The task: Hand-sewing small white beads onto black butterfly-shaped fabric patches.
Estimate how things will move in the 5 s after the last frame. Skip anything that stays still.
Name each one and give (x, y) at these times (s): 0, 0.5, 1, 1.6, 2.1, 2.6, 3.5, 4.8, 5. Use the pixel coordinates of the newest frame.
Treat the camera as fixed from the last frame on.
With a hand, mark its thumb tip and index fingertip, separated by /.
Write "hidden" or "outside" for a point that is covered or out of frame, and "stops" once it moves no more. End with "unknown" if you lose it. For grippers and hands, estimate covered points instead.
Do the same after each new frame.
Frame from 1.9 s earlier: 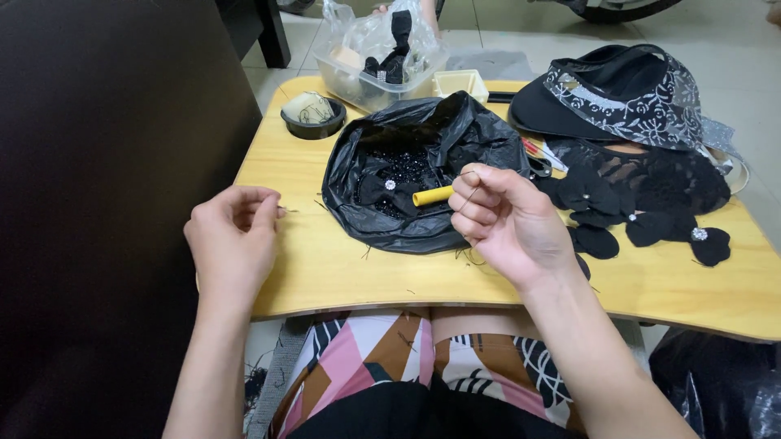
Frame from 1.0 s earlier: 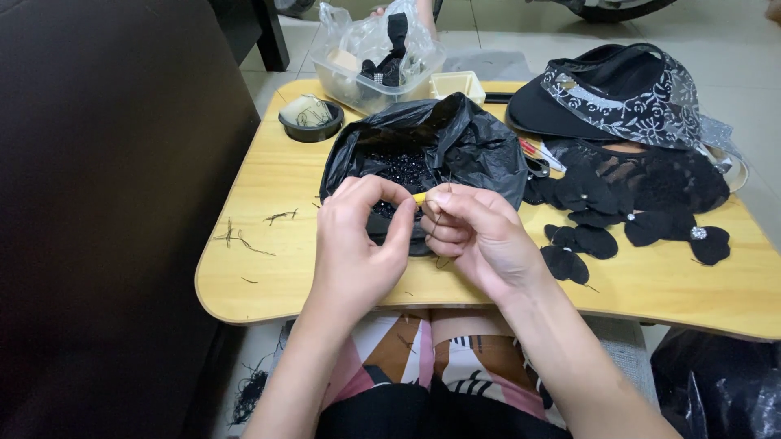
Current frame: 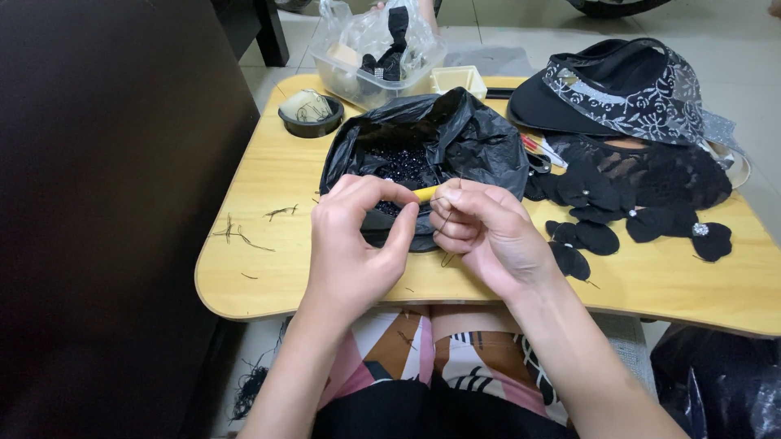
thin sewing needle: (421, 202) (415, 201) (413, 197) (433, 204) (418, 219) hidden hidden (408, 217) (401, 218)
black sewing thread: (444, 217) (443, 217) (448, 214) (451, 223) (450, 266) (440, 270) hidden (411, 220) (409, 220)
left hand: (407, 205)/(419, 202) (406, 205)/(411, 207) (396, 201)/(410, 203) (420, 203)/(430, 210) (413, 227)/(422, 236) (405, 234)/(406, 242) (398, 223)/(396, 226) (397, 218)/(400, 221) (390, 214)/(393, 218)
right hand: (441, 193)/(443, 204) (441, 194)/(440, 203) (448, 191)/(453, 202) (451, 199)/(452, 210) (421, 218)/(414, 231) (439, 197)/(414, 179) (421, 208)/(437, 231) (417, 222)/(439, 250) (420, 222)/(442, 251)

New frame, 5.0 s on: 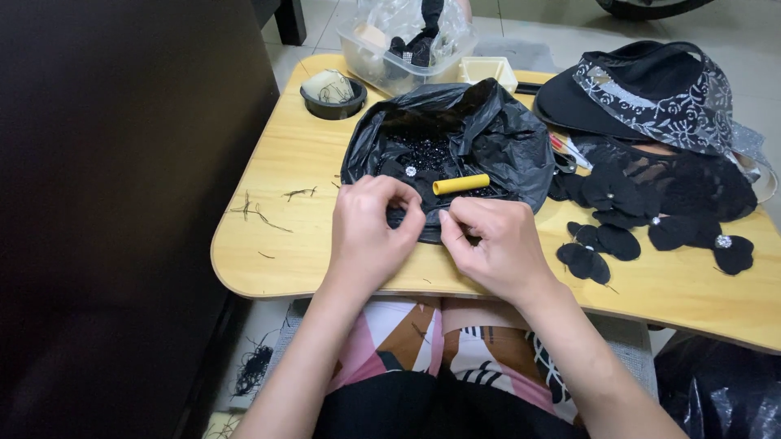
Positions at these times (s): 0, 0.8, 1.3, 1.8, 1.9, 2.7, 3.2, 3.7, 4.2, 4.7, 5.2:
thin sewing needle: (426, 207) (442, 208) (440, 208) hidden hidden hidden hidden hidden hidden hidden hidden
black sewing thread: (436, 210) (443, 210) (443, 210) (438, 211) (439, 210) (475, 249) (440, 249) stops
left hand: (415, 203)/(418, 207) (436, 205)/(441, 207) (438, 204)/(436, 208) (428, 201)/(426, 209) (428, 200)/(426, 210) (404, 186)/(405, 192) (427, 195)/(423, 207) (418, 187)/(422, 197) (419, 184)/(421, 196) (429, 189)/(412, 207) (415, 193)/(415, 219)
right hand: (446, 212)/(467, 244) (445, 213)/(464, 243) (452, 212)/(465, 241) (449, 211)/(460, 241) (451, 212)/(462, 245) (460, 202)/(457, 188) (432, 184)/(429, 174) (423, 199)/(424, 194) (429, 193)/(425, 208) (429, 196)/(429, 211) (419, 203)/(424, 218)

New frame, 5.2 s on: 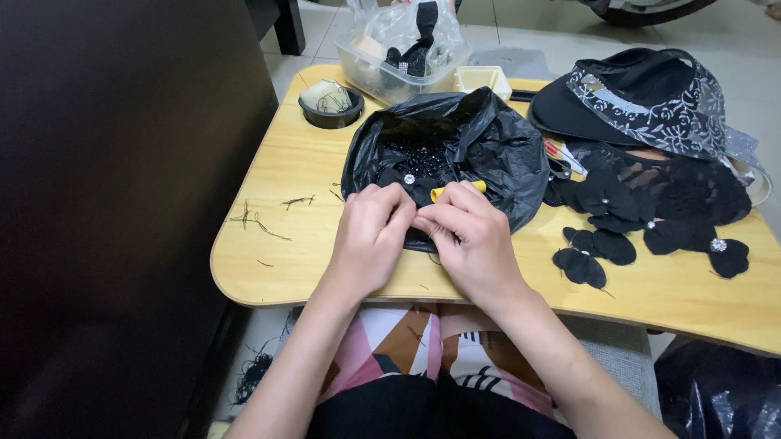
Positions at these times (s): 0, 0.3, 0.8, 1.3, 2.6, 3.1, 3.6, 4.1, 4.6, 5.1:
thin sewing needle: hidden hidden (424, 205) (422, 208) (431, 205) (432, 203) (494, 185) (553, 167) (608, 151) (668, 157)
black sewing thread: (434, 259) (436, 258) (437, 258) (437, 258) (438, 258) (437, 259) (438, 258) (433, 251) (403, 181) (439, 182)
left hand: (412, 201)/(412, 227) (412, 195)/(416, 222) (418, 198)/(418, 209) (413, 206)/(413, 211) (427, 204)/(429, 209) (426, 212)/(427, 214) (438, 217)/(440, 208) (388, 173)/(395, 180) (206, 168)/(204, 158) (214, 176)/(215, 179)
right hand: (416, 211)/(421, 226) (416, 209)/(420, 223) (430, 196)/(433, 214) (427, 199)/(431, 218) (437, 198)/(438, 222) (439, 197)/(435, 221) (440, 196)/(433, 220) (451, 190)/(470, 162) (604, 151)/(595, 147) (650, 165)/(647, 156)

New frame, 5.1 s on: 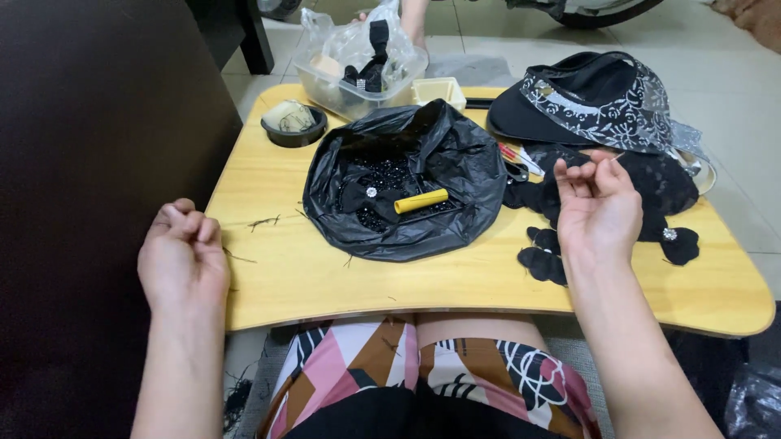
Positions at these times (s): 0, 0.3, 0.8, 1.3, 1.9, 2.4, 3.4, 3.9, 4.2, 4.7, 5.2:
yellow tube spool: (421, 200) (421, 200) (421, 200) (436, 180) (390, 177) (375, 174) stops
black fabric bow with rhinestone: (371, 198) (371, 198) (371, 198) (379, 200) (282, 188) (289, 194) (384, 251) (374, 263) (373, 265) (376, 266) (380, 267)
thin sewing needle: (615, 157) (606, 152) (458, 176) hidden hidden hidden (428, 191) (419, 192) (400, 218) stops
black sewing thread: (403, 195) (401, 200) (325, 266) (233, 289) (222, 291) (221, 290) (234, 289) stops
left hand: (177, 204)/(177, 207) (201, 204)/(212, 201) (289, 220)/(290, 192) (375, 212)/(374, 179) (307, 177)/(298, 177) (318, 184)/(316, 197) (394, 212)/(396, 206) (380, 221)/(388, 217) (384, 227)/(393, 223) (391, 228)/(397, 224) (394, 227)/(401, 221)
right hand: (600, 165)/(596, 157) (593, 160)/(587, 155) (455, 191)/(448, 175) (450, 197)/(449, 185) (410, 180)/(411, 200) (367, 163)/(370, 155) (408, 217)/(408, 216) (422, 194)/(411, 194) (408, 206)/(403, 210) (406, 211)/(404, 213) (406, 216)/(407, 217)

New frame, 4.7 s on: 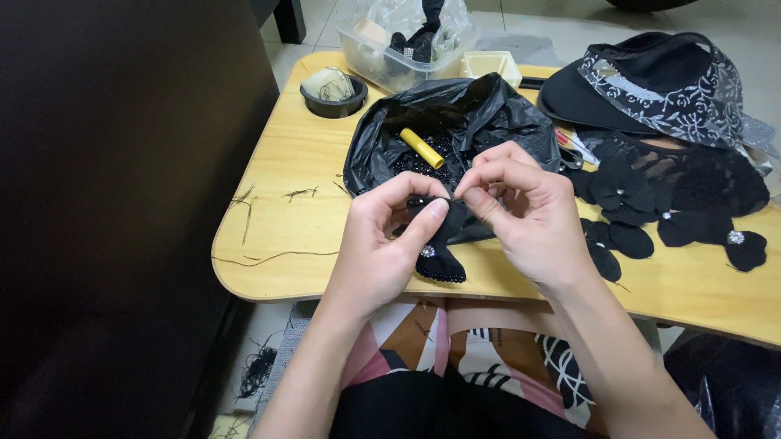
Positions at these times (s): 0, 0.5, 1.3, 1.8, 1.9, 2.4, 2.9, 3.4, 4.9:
black fabric bow with rhinestone: (436, 241) (439, 243) (451, 248) (433, 247) (434, 251) (426, 243) (356, 214) (239, 206) (331, 225)
thin sewing needle: (453, 199) (454, 196) (456, 196) (453, 194) (453, 194) (436, 191) (561, 165) (651, 147) (437, 176)
black sewing thread: (276, 256) (275, 255) (279, 256) (278, 256) (278, 256) (278, 255) (253, 260) (312, 182) (326, 192)
left hand: (442, 205)/(449, 200) (445, 203)/(453, 197) (453, 205)/(460, 197) (440, 194)/(448, 192) (442, 199)/(451, 197) (435, 192)/(440, 193) (369, 185)/(370, 189) (232, 175)/(231, 175) (276, 187)/(282, 163)
right hand: (459, 187)/(457, 189) (456, 193)/(457, 194) (454, 203)/(457, 194) (451, 205)/(451, 197) (453, 204)/(453, 204) (438, 205)/(436, 189) (533, 133)/(534, 146) (651, 146)/(644, 152) (429, 185)/(426, 184)

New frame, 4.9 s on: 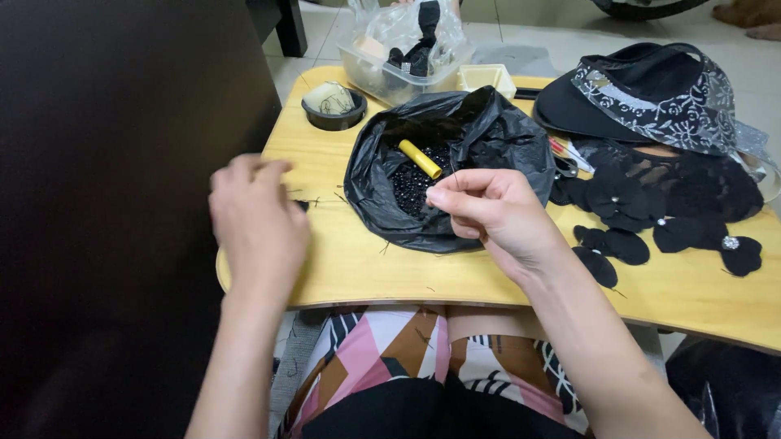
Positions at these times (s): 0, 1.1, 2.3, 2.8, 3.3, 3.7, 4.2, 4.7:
thin sewing needle: (437, 187) (512, 155) (372, 222) (399, 204) (433, 203) (452, 199) (461, 189) (461, 194)
black sewing thread: (330, 202) (444, 203) (373, 225) (383, 209) (387, 202) (397, 200) (400, 191) (390, 192)
left hand: (281, 198)/(287, 175) (390, 229)/(384, 236) (375, 218)/(371, 224) (365, 211)/(362, 216) (342, 202)/(343, 207) (338, 199)/(339, 205) (338, 188)/(340, 196) (319, 198)/(322, 195)
right hand: (429, 195)/(427, 194) (515, 155)/(513, 157) (377, 221)/(377, 233) (401, 207)/(398, 216) (437, 204)/(433, 212) (459, 199)/(456, 208) (469, 194)/(459, 195) (462, 195)/(453, 200)

